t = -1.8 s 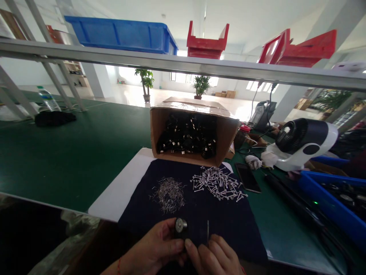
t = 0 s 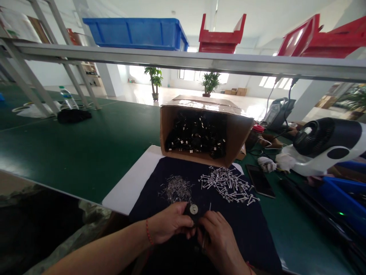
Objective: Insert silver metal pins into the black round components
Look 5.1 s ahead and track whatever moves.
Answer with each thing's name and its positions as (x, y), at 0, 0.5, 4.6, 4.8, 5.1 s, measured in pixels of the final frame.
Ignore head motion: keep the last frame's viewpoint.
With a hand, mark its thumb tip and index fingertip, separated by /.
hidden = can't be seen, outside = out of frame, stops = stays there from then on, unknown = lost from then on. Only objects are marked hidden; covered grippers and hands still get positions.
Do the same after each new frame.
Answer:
small screwdriver: (209, 211) (219, 218) (191, 195) stops
right hand: (203, 225)/(197, 230) (220, 200)/(220, 224) (186, 209)/(184, 217) (187, 207)/(183, 213) (191, 213)/(181, 218)

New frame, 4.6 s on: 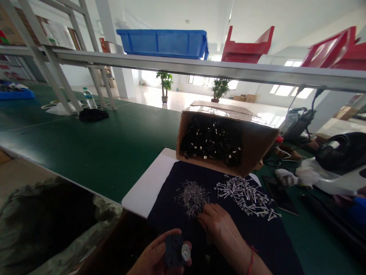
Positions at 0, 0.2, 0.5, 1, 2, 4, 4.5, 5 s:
black round component with metal cap: hidden hidden (179, 249) (179, 237) (196, 243) hidden hidden (207, 225)
small screwdriver: (208, 203) (210, 203) (209, 206) (212, 213) (219, 233) hidden hidden hidden
right hand: (202, 218)/(202, 226) (203, 216)/(200, 221) (209, 223)/(198, 226) (210, 228)/(209, 230) (205, 246)/(201, 255) (245, 213)/(243, 215) (241, 220)/(235, 223) (231, 222)/(225, 225)

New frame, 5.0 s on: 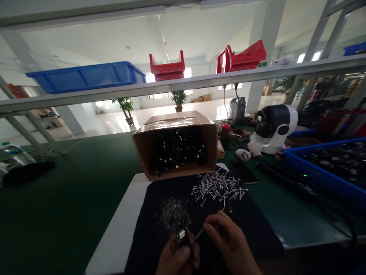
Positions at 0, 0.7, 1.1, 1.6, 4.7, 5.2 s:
black round component with metal cap: (184, 240) (187, 231) (192, 227) (198, 227) hidden hidden
left hand: (189, 247)/(188, 232) (192, 241)/(194, 227) (200, 240)/(199, 232) (202, 244)/(203, 236) (162, 173)/(159, 173) outside
right hand: (206, 223)/(204, 228) (203, 230)/(203, 241) (206, 232)/(204, 242) (209, 202)/(222, 228) unknown

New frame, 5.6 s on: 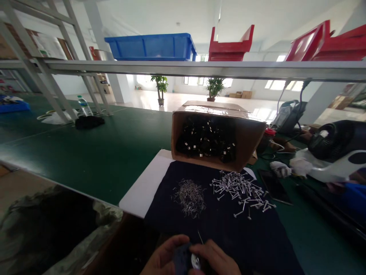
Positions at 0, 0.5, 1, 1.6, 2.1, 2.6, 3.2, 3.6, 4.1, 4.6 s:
black round component with metal cap: (189, 250) (178, 246) (183, 242) (186, 244) (189, 240) (205, 241) (201, 224) (201, 225) (201, 218) (207, 219)
small screwdriver: hidden (208, 201) (201, 223) (205, 227) (210, 237) (234, 252) (233, 231) (233, 219) (228, 219) (236, 230)

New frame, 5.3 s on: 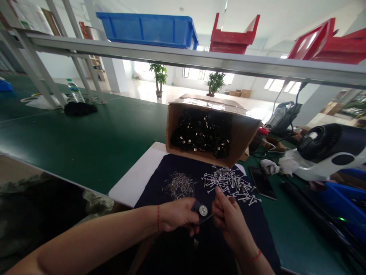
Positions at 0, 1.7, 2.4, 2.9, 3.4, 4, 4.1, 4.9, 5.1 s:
black round component with metal cap: hidden hidden hidden (188, 216) (180, 206) (173, 196) (173, 196) (185, 224) (187, 228)
small screwdriver: (216, 214) (230, 220) (228, 223) (205, 216) hidden hidden hidden (204, 209) (205, 211)
right hand: (217, 185)/(223, 208) (243, 202)/(244, 221) (242, 205)/(238, 226) (186, 232)/(187, 218) unknown

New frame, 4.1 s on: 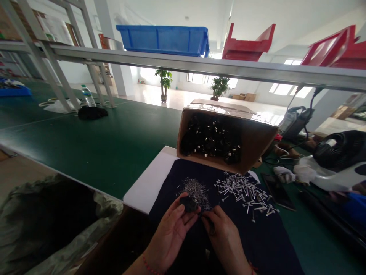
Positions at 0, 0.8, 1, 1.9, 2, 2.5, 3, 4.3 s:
black round component with metal cap: (189, 204) (205, 236) (208, 240) (205, 238) (208, 240) (212, 240) (204, 220) (210, 219)
small screwdriver: hidden (225, 220) (226, 222) (228, 237) (232, 242) (253, 244) (254, 226) hidden
left hand: (182, 206)/(186, 195) (198, 231)/(207, 221) (201, 237)/(209, 225) (199, 253)/(199, 218) (201, 253)/(201, 219) (225, 261)/(220, 248) (214, 232)/(210, 225) (213, 235)/(216, 229)
right hand: (206, 217)/(202, 219) (218, 241)/(213, 253) (219, 243)/(216, 257) (213, 258)/(209, 257) (216, 262)/(212, 257) (247, 253)/(234, 244) (255, 225)/(254, 231) (225, 228)/(221, 238)

